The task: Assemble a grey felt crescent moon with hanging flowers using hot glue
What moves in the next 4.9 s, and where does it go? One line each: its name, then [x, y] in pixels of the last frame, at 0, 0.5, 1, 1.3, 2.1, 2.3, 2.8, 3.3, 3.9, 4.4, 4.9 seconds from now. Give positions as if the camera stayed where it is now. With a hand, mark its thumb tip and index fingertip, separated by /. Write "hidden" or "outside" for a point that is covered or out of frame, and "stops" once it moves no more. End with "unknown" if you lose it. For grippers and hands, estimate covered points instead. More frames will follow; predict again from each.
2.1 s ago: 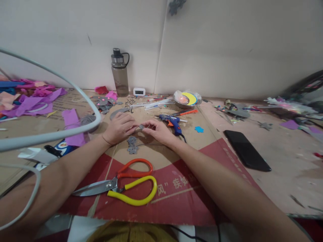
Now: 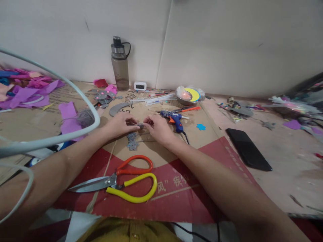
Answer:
left hand: [139, 128]/[136, 126] [136, 127]/[133, 128] [132, 131]/[130, 125] [130, 133]/[129, 125] [125, 127]/[128, 125] [125, 127]/[127, 125] [125, 127]/[127, 125] [125, 127]/[127, 125] [125, 127]/[127, 125] [133, 125]/[132, 122] [133, 127]/[135, 127]

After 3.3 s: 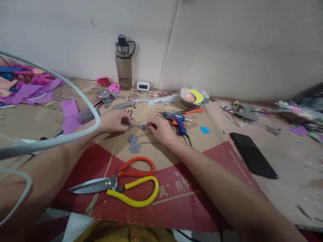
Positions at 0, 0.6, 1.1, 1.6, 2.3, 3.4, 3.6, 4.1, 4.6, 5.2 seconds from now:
left hand: [127, 127]/[129, 125] [127, 127]/[129, 125] [136, 126]/[134, 122] [135, 127]/[138, 127] stops

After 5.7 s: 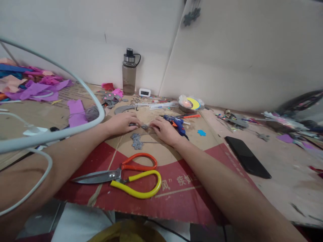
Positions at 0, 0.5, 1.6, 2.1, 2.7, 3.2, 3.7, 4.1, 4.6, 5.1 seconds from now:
left hand: [138, 126]/[141, 127] [138, 127]/[142, 128] [138, 126]/[140, 128] [137, 127]/[139, 125] [137, 126]/[137, 126] [137, 125]/[135, 125] [138, 122]/[137, 122] [139, 131]/[139, 131] [130, 108]/[130, 108] [119, 114]/[122, 114]
right hand: [154, 127]/[149, 128] [154, 127]/[149, 130] [155, 128]/[151, 131] [157, 128]/[151, 128] [155, 129]/[152, 132] [161, 128]/[156, 130] [155, 122]/[154, 125] [139, 150]/[138, 152] [155, 125]/[157, 128] [163, 120]/[161, 123]

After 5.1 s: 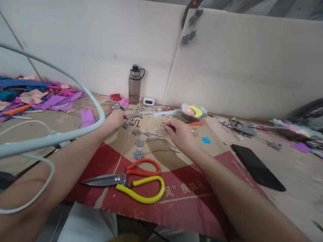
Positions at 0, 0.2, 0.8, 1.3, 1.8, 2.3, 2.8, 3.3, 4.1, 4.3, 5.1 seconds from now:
small grey felt flower: [126, 126] [127, 124] [140, 120] [155, 130] [155, 129] [156, 130] [154, 132] [155, 129] [154, 130] [154, 130] [154, 128]
left hand: [125, 122]/[128, 121] [125, 127]/[129, 125] [141, 118]/[141, 118] [154, 128]/[151, 127] [151, 133]/[153, 126] [153, 129]/[150, 133] [153, 129]/[148, 133] [152, 125]/[149, 130] [152, 132]/[148, 134] [152, 131]/[148, 134] [152, 127]/[153, 128]
right hand: [166, 127]/[164, 130] [166, 128]/[163, 130] [158, 131]/[157, 128] [153, 133]/[155, 130] [155, 133]/[157, 129] [157, 128]/[157, 133] [155, 129]/[157, 135] [158, 128]/[159, 132] [157, 128]/[157, 132] [157, 128]/[157, 133] [157, 130]/[156, 131]

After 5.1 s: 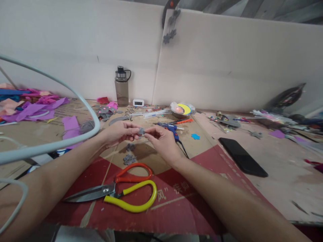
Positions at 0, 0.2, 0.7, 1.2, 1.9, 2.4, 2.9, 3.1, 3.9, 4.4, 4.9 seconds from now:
small grey felt flower: [141, 132] [142, 132] [142, 132] [140, 132] [142, 132] [143, 133] [144, 130] [143, 131] [142, 136] [143, 138] [144, 138]
left hand: [141, 131]/[142, 132] [141, 132]/[141, 131] [141, 132]/[140, 128] [139, 128]/[136, 132] [142, 133]/[142, 135] [142, 134]/[140, 137] [142, 131]/[141, 135] [141, 129]/[140, 135] [143, 133]/[141, 133] [143, 135]/[140, 138] [143, 138]/[140, 141]

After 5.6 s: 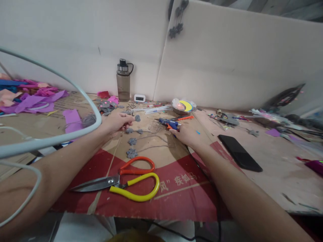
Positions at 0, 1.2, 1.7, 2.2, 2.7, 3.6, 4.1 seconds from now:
blue hot glue gun: [172, 124] [165, 117] stops
right hand: [171, 129]/[177, 133] [161, 124]/[161, 126] [159, 128]/[159, 128] [159, 128]/[160, 130] [159, 128]/[160, 130] [159, 127]/[160, 129] [160, 127]/[161, 128]

